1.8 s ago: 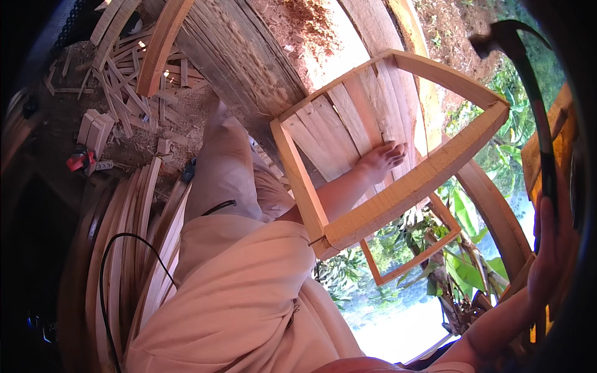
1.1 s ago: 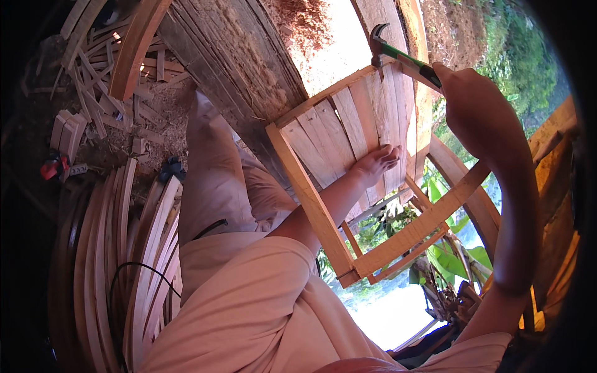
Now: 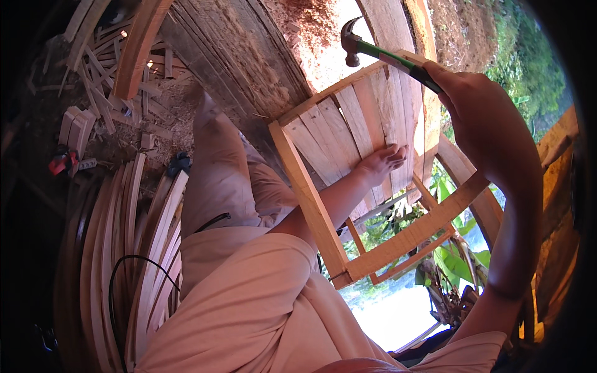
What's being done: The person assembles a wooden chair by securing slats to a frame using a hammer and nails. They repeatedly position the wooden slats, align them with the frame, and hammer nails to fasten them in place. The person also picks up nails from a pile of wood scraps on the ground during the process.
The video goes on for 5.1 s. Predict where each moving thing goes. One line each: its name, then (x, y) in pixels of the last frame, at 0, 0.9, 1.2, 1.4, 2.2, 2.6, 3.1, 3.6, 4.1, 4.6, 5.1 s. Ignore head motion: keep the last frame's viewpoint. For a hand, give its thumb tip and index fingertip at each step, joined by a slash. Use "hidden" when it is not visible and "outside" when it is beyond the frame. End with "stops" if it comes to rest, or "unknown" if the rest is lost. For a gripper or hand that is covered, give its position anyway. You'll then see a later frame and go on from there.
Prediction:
claw hammer with green and black handle: (392, 60) (403, 49) (541, 207) (513, 256) (365, 205) (365, 178) (332, 190) (323, 188) stops
left hand: (389, 166)/(404, 151) (387, 165)/(403, 151) (384, 160)/(396, 149) (379, 160)/(387, 148) (347, 231)/(338, 222) (481, 368)/(479, 338) (326, 35)/(316, 48) (339, 68)/(336, 68) (348, 87)/(344, 78) (340, 86)/(337, 78) (340, 82)/(337, 76)
right hand: (451, 94)/(438, 77) (464, 84)/(451, 58) (537, 226)/(541, 202) (483, 281)/(494, 263) (347, 227)/(350, 218) (343, 203)/(344, 199) (308, 219)/(310, 214) (297, 212)/(300, 208) stops

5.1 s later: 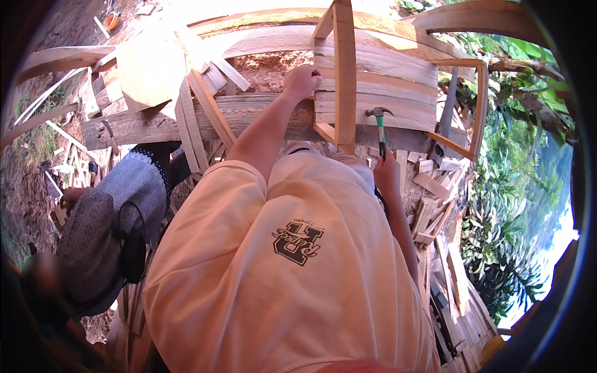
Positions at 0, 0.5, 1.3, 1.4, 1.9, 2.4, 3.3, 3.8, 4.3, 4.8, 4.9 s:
claw hammer with green and black handle: (382, 131) (381, 130) (336, 75) (335, 74) (334, 71) (332, 68) (334, 65) (334, 64) (336, 77) (333, 59) (334, 81)
right hand: (379, 157)/(382, 155) (381, 157)/(384, 151) (356, 117)/(358, 104) (356, 119)/(357, 106) (355, 120)/(358, 108) (355, 121)/(360, 108) (355, 122)/(359, 107) (356, 119)/(361, 106) (354, 123)/(357, 109) (359, 117)/(364, 101) (353, 124)/(355, 108)

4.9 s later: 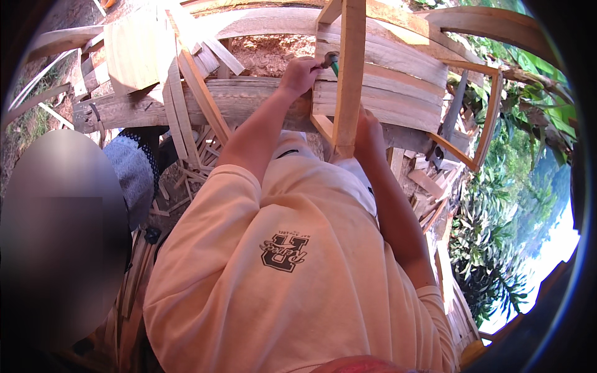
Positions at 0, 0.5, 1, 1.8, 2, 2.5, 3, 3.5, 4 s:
claw hammer with green and black handle: (336, 70) (337, 47) (399, 116) (398, 93) (356, 73) (362, 56) (348, 70) (360, 57) (345, 75)
left hand: (322, 69)/(321, 67) (321, 70)/(321, 65) (284, 62)/(280, 53) (371, 84)/(361, 60) (376, 85)/(365, 60) (369, 82)/(365, 59) (372, 84)/(368, 60) stops
right hand: (352, 118)/(356, 101) (357, 114)/(363, 96) (398, 149)/(401, 139) (407, 128)/(405, 120) (375, 104)/(373, 98) (378, 91)/(376, 86) (370, 101)/(370, 97) (374, 97)/(372, 90) (367, 101)/(367, 96)

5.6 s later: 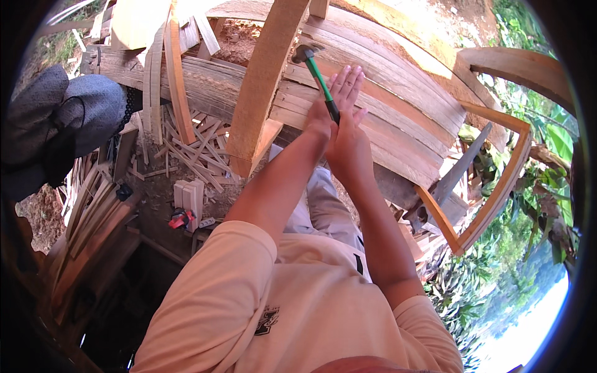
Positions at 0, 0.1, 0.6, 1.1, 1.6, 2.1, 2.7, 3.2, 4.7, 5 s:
claw hammer with green and black handle: (319, 80) (357, 63) (321, 83) (322, 88) (345, 53) (321, 80) (322, 81) (325, 83) (321, 88) (315, 95)
right hand: (335, 124)/(340, 120) (342, 122)/(347, 118) (345, 125)/(348, 115) (348, 118)/(352, 110) (353, 104)/(359, 99) (349, 108)/(357, 105) (349, 109)/(357, 106) (352, 108)/(357, 104) (354, 110)/(362, 106) (350, 112)/(356, 110)

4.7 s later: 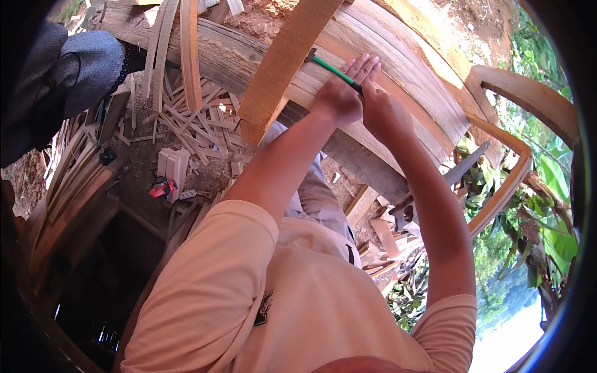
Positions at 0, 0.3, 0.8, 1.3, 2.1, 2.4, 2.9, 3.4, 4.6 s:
claw hammer with green and black handle: (333, 70) (325, 76) (329, 71) (348, 72) (381, 197) hidden hidden hidden (379, 172)
left hand: (372, 89)/(378, 62) (371, 90)/(378, 61) (372, 93)/(379, 64) (373, 89)/(378, 60) (216, 116)/(217, 121) (159, 95)/(161, 96) (166, 35)/(164, 30) (164, 33)/(165, 33) (233, 37)/(235, 35)
right hand: (363, 98)/(371, 96) (358, 100)/(365, 98) (356, 101)/(363, 100) (367, 102)/(376, 103) (381, 213)/(391, 214) (358, 191)/(370, 195) (312, 168)/(324, 176) (293, 171)/(303, 181) (370, 202)/(374, 204)

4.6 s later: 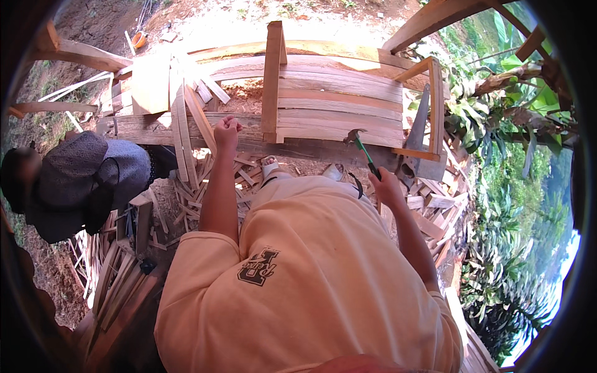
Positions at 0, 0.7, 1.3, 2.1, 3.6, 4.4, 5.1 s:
claw hammer with green and black handle: (365, 153) (383, 111) (409, 220) (414, 129) (416, 109) stops
small metal nail: hidden hidden (368, 109) (393, 122) (394, 120) (403, 116) (400, 117)
left hand: (234, 117)/(234, 116) (236, 88)/(236, 88) (369, 112)/(365, 112) (393, 124)/(392, 120) (394, 122)/(393, 117) (401, 116)/(399, 113) (399, 116)/(398, 115)
right hand: (371, 175)/(376, 177) (379, 135)/(385, 133) (410, 237)/(412, 238) (406, 127)/(406, 132) (398, 121)/(403, 124) stops

